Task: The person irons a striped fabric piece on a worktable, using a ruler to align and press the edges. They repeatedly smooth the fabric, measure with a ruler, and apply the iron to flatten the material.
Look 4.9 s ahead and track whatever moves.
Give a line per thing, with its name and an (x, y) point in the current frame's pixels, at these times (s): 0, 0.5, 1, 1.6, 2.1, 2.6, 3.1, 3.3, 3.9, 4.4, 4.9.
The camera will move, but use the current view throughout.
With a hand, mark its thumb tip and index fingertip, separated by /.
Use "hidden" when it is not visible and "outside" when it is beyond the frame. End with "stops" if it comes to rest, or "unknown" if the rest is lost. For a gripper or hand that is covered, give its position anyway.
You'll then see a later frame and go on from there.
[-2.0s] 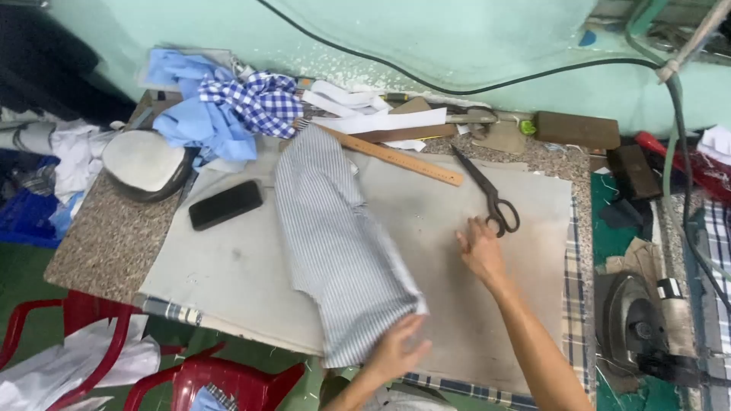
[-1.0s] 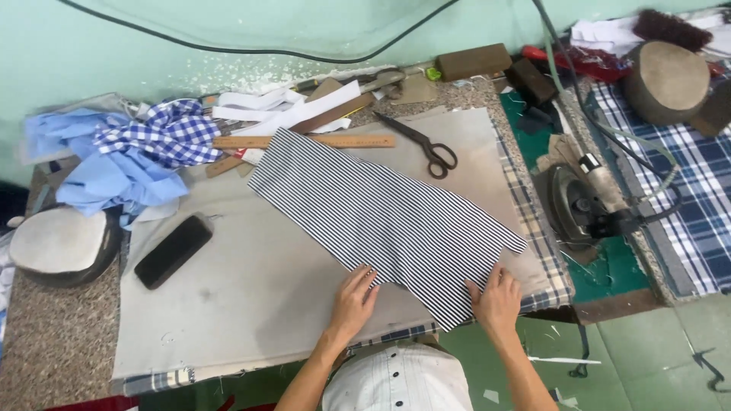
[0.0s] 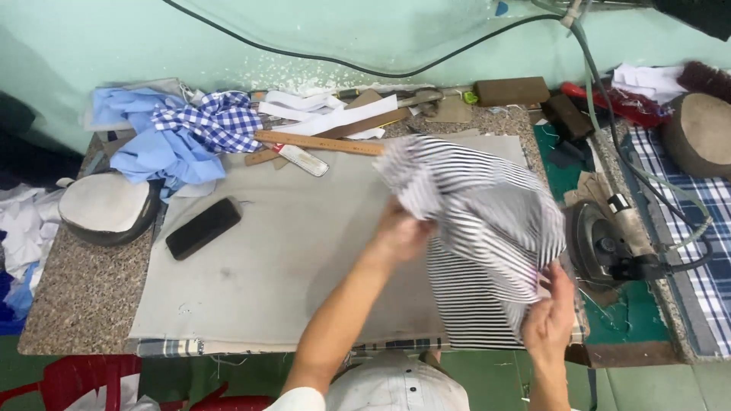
black and white striped fabric piece: (485, 234) (356, 267) (366, 275) (367, 284) (431, 281) (368, 268) (365, 267) (362, 266) (390, 293) (369, 303) (355, 305)
left hand: (450, 211)/(452, 195) (220, 292)/(222, 293) (321, 303)/(305, 283) (270, 247)/(248, 225) (308, 310)/(287, 294) (250, 285)/(222, 272) (309, 318)/(305, 303) (300, 308)/(298, 307) (306, 324)/(291, 299) (255, 334)/(231, 316) (347, 330)/(328, 304)
right hand: (549, 298)/(554, 264) (425, 296)/(432, 277) (444, 340)/(452, 311) (453, 310)/(465, 287) (515, 314)/(532, 288) (441, 304)/(448, 273) (418, 310)/(425, 310) (416, 304)/(427, 312) (473, 345)/(478, 312) (450, 352)/(453, 322) (583, 268)/(601, 253)

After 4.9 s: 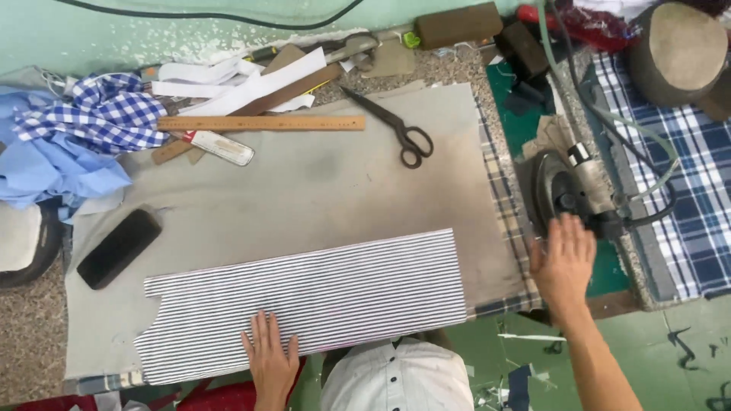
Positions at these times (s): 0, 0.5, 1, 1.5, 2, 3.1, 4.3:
steam iron: (571, 196) (565, 192) (569, 193) (359, 276) (153, 286) (480, 229) (470, 164)
black rectangular block: (119, 249) (119, 249) (119, 249) (119, 249) (119, 249) (340, 255) (406, 129)
left hand: (295, 337)/(270, 314) (427, 312)/(405, 285) (397, 326)/(371, 304) (244, 305)/(230, 282) (138, 332)/(109, 325) (347, 278)/(348, 241) (356, 304)/(372, 285)
right hand: (536, 239)/(554, 221) (587, 192)/(599, 171) (562, 183)/(585, 185) (325, 286)/(341, 269) (80, 302)/(112, 282) (467, 214)/(489, 212) (455, 152)/(478, 141)

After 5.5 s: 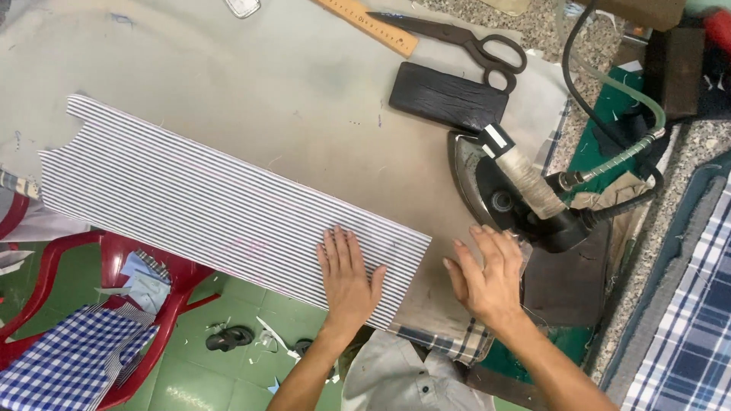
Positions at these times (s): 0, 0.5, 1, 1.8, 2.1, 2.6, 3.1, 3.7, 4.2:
light wooden ruler: (360, 17) (360, 17) (360, 17) (360, 17) (360, 17) (360, 17) (360, 17) (360, 17) (261, 0)
left hand: (386, 265)/(352, 232) (423, 293)/(397, 251) (424, 316)/(426, 310) (389, 264)/(384, 230) (404, 279)/(400, 237) (402, 274)/(401, 234) (402, 273)/(402, 235) (333, 51)/(349, 15) (327, 77)/(352, 66)
right hand: (448, 258)/(454, 242) (451, 258)/(453, 247) (425, 249)/(428, 234) (422, 255)/(413, 249) (410, 271)/(415, 243) (408, 272)/(414, 241) (410, 270)/(415, 243) (413, 272)/(419, 244) (415, 271)/(421, 244)

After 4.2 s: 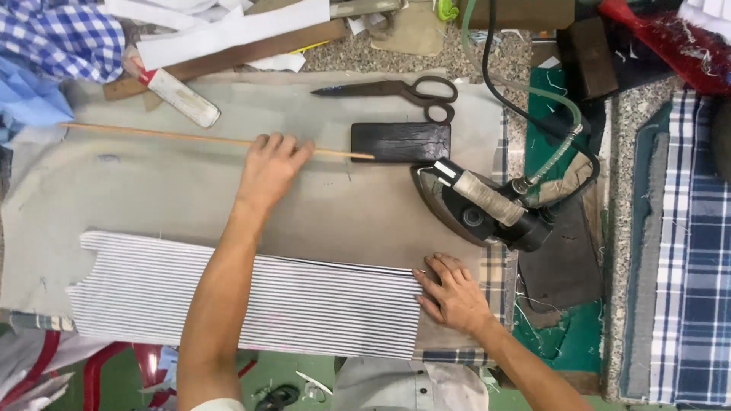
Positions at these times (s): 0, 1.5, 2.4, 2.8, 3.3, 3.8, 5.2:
steam iron: (475, 205) (475, 205) (475, 205) (475, 205) (475, 205) (475, 205) (477, 229)
light wooden ruler: (217, 139) (364, 396) (372, 383) (345, 360) (233, 167) (213, 206) (213, 206)
left hand: (290, 158)/(307, 143) (386, 329)/(375, 314) (386, 329)/(373, 314) (368, 316)/(357, 301) (309, 201)/(305, 177) (423, 302)/(402, 265) (421, 299)/(405, 265)
right hand: (417, 297)/(415, 270) (416, 303)/(409, 274) (415, 301)/(413, 268) (414, 302)/(408, 270) (414, 300)/(409, 272) (418, 300)/(413, 270) (471, 230)/(479, 198)

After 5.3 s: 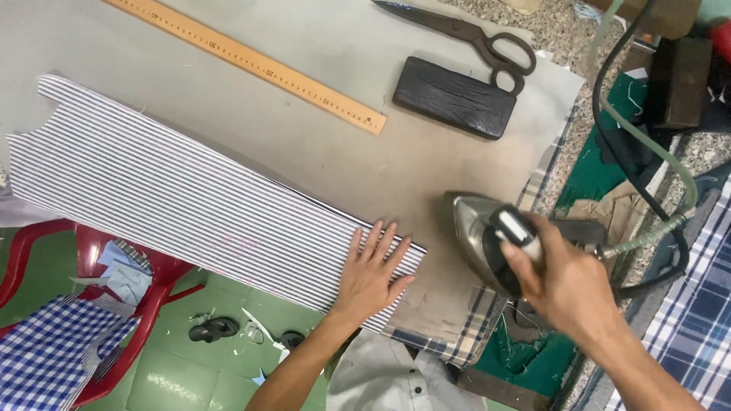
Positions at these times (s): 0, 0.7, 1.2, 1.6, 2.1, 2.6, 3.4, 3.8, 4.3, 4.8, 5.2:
steam iron: (509, 249) (476, 277) (465, 264) (456, 260) (426, 242) (410, 236) (383, 220) (344, 206) (357, 207) (306, 181) (312, 188)
left hand: (414, 277)/(409, 236) (413, 273)/(408, 235) (371, 252)/(363, 214) (365, 249)/(359, 213) (363, 245)/(354, 210) (303, 224)/(296, 189) (300, 220)/(294, 186) (249, 198)/(241, 164) (240, 194)/(235, 161) (237, 189)/(231, 160) (220, 178)/(214, 149)
right hand: (513, 248)/(528, 219) (455, 297)/(475, 262) (442, 287)/(463, 251) (433, 283)/(454, 248) (396, 260)/(421, 228) (382, 251)/(401, 220) (348, 234)/(369, 204) (309, 221)/(318, 183) (325, 223)/(332, 184) (256, 192)/(275, 164) (381, 104)/(381, 80)

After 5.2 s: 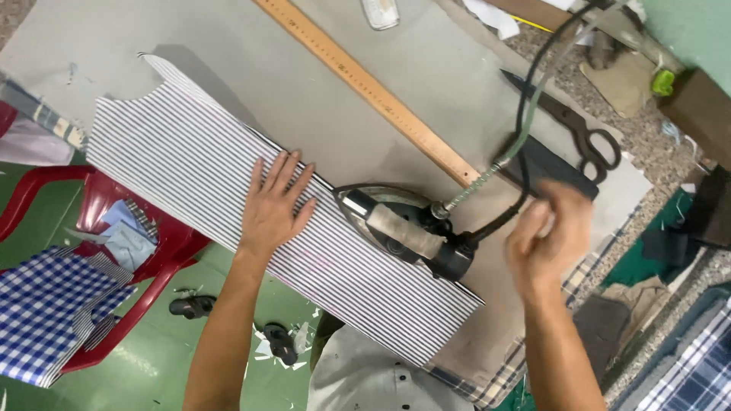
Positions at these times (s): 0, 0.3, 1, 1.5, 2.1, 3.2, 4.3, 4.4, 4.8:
steam iron: (400, 226) (400, 226) (400, 226) (398, 222) (420, 241) (379, 214) (375, 212) (367, 205) (328, 168)
black rectangular block: (548, 169) (547, 192) (479, 303) (452, 283) (452, 283) (452, 283) (452, 283) (452, 283) hidden
light wooden ruler: (356, 80) (356, 80) (356, 80) (356, 80) (356, 80) (375, 65) (367, 56) stops
left hand: (316, 198)/(314, 167) (320, 198)/(312, 162) (319, 198)/(312, 166) (308, 196)/(305, 163) (320, 208)/(323, 177) (354, 69)/(356, 33) (253, 155)/(256, 121) (250, 153)/(255, 119) (221, 132)/(225, 97)
right hand: (540, 201)/(546, 180) (519, 221)/(545, 195) (455, 316)/(470, 291) (445, 276)/(420, 241) (391, 249)/(413, 228) (337, 216)/(363, 190) (333, 216)/(356, 182) (324, 208)/(349, 174) (272, 163)/(303, 140)

